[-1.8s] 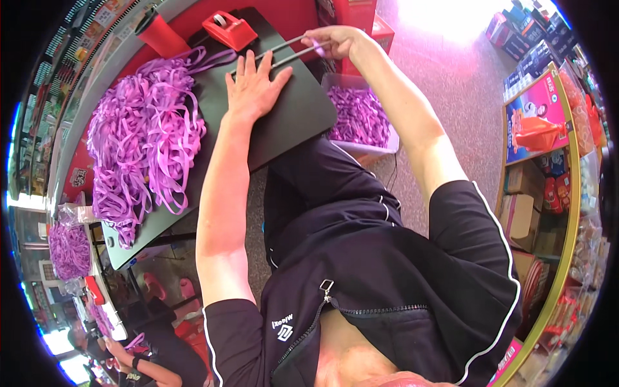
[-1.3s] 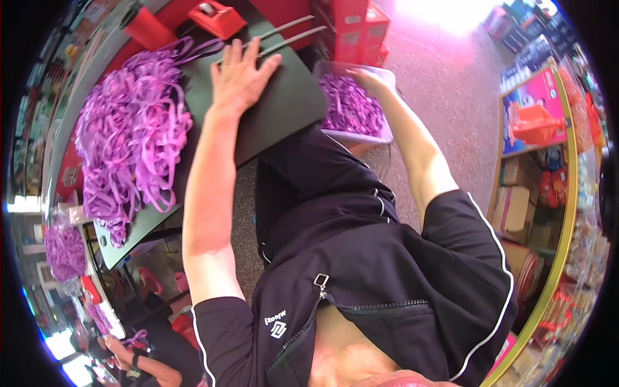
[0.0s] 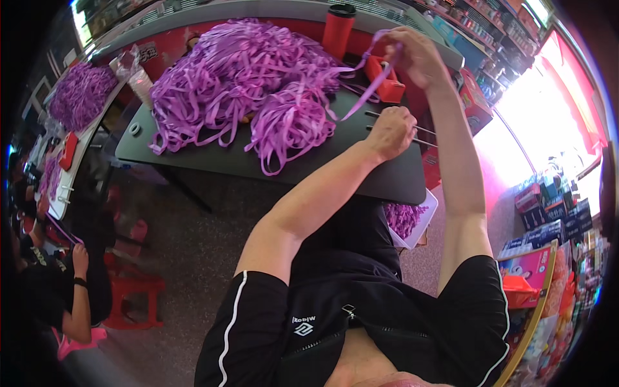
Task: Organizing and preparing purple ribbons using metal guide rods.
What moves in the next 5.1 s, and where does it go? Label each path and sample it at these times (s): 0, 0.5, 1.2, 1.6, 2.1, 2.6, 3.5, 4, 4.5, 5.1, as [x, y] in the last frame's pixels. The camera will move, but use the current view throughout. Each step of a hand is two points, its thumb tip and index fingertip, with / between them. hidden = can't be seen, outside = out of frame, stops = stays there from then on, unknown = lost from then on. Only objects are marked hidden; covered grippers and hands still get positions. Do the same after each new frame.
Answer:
purple ribbon strip: [375, 81] [493, 151] [457, 158] [461, 156] [425, 134] [422, 137] [420, 140] [409, 153] [402, 163] [404, 158]
left hand: [414, 130]/[414, 124] [469, 172]/[466, 171] [475, 150]/[473, 151] [461, 147]/[461, 150] [432, 122]/[434, 121] [424, 129]/[425, 126] [422, 132]/[417, 130] stops
right hand: [392, 35]/[385, 37] [516, 122]/[509, 121] [480, 155]/[476, 145] [471, 161]/[467, 157] [426, 144]/[426, 141] [420, 142]/[423, 141] [417, 143]/[412, 140] [397, 178]/[396, 178] [388, 199]/[387, 196] [406, 180]/[403, 176]

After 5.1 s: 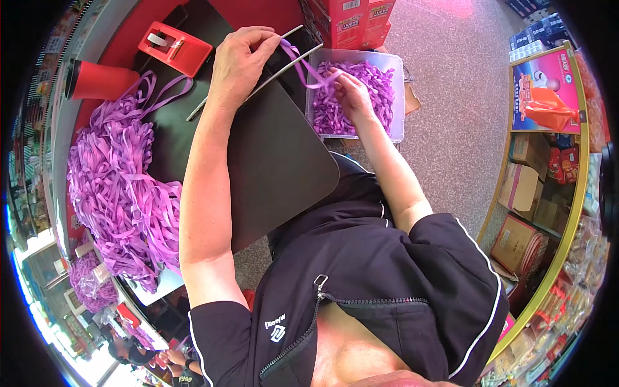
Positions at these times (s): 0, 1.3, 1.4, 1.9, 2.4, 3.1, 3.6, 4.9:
right hand: [337, 77]/[331, 72] [319, 103]/[319, 103] [319, 104]/[319, 103] [331, 103]/[324, 100] [331, 107]/[329, 105] [289, 49]/[281, 45] [319, 88]/[317, 83] [324, 100]/[324, 95]

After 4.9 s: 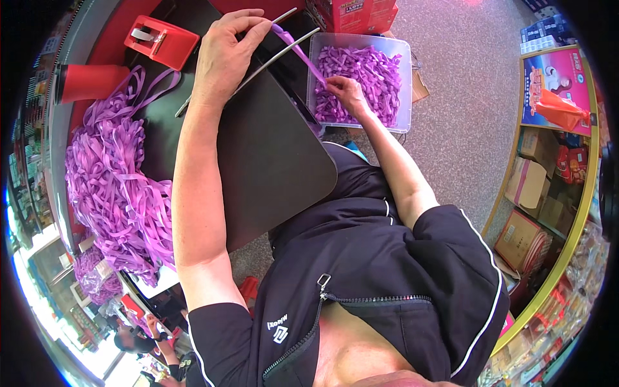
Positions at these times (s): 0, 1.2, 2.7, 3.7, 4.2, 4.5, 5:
purple ribbon strip: [301, 54] [312, 73] [276, 10] [319, 32] [316, 64] [320, 70] [295, 34]
left hand: [267, 26]/[265, 21] [268, 21]/[265, 16] [280, 16]/[283, 20] [274, 37]/[277, 27] [270, 32]/[276, 16] [270, 31]/[277, 15] [276, 30]/[282, 15]
right hand: [326, 87]/[326, 81] [357, 140]/[352, 137] unknown

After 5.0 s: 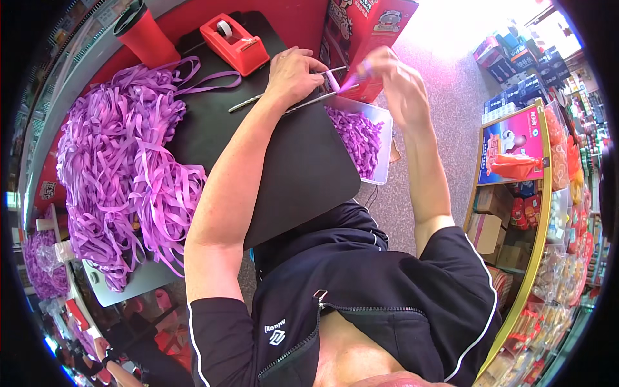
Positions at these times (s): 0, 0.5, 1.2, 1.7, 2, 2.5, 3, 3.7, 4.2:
purple ribbon strip: [343, 84] [326, 69] [334, 89] [338, 97] [332, 81] [336, 81] hidden hidden hidden
left hand: [319, 78]/[323, 68] [316, 79]/[318, 67] [315, 77]/[321, 68] [341, 77]/[334, 80] [322, 56]/[336, 68] [314, 56]/[326, 54] [311, 57]/[340, 44] [309, 59]/[336, 43] [305, 56]/[344, 46]
right hand: [391, 71]/[363, 73] [331, 29]/[311, 43] [360, 93]/[341, 103] [358, 76]/[339, 92] [355, 82]/[337, 93] [282, 13]/[279, 16] [242, 23]/[249, 27] [261, 33]/[268, 42] [261, 33]/[266, 43]

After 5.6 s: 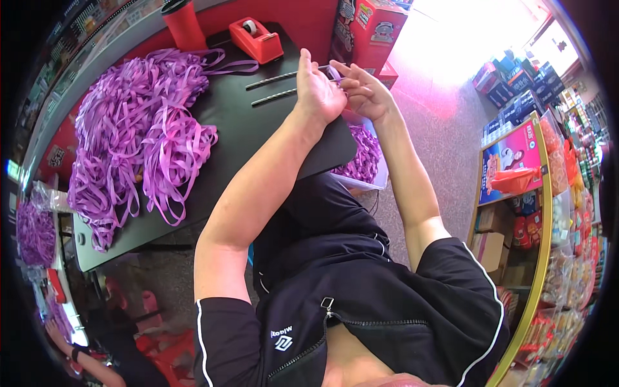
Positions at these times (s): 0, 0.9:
left hand: [300, 50]/[318, 63] [308, 45]/[340, 73]

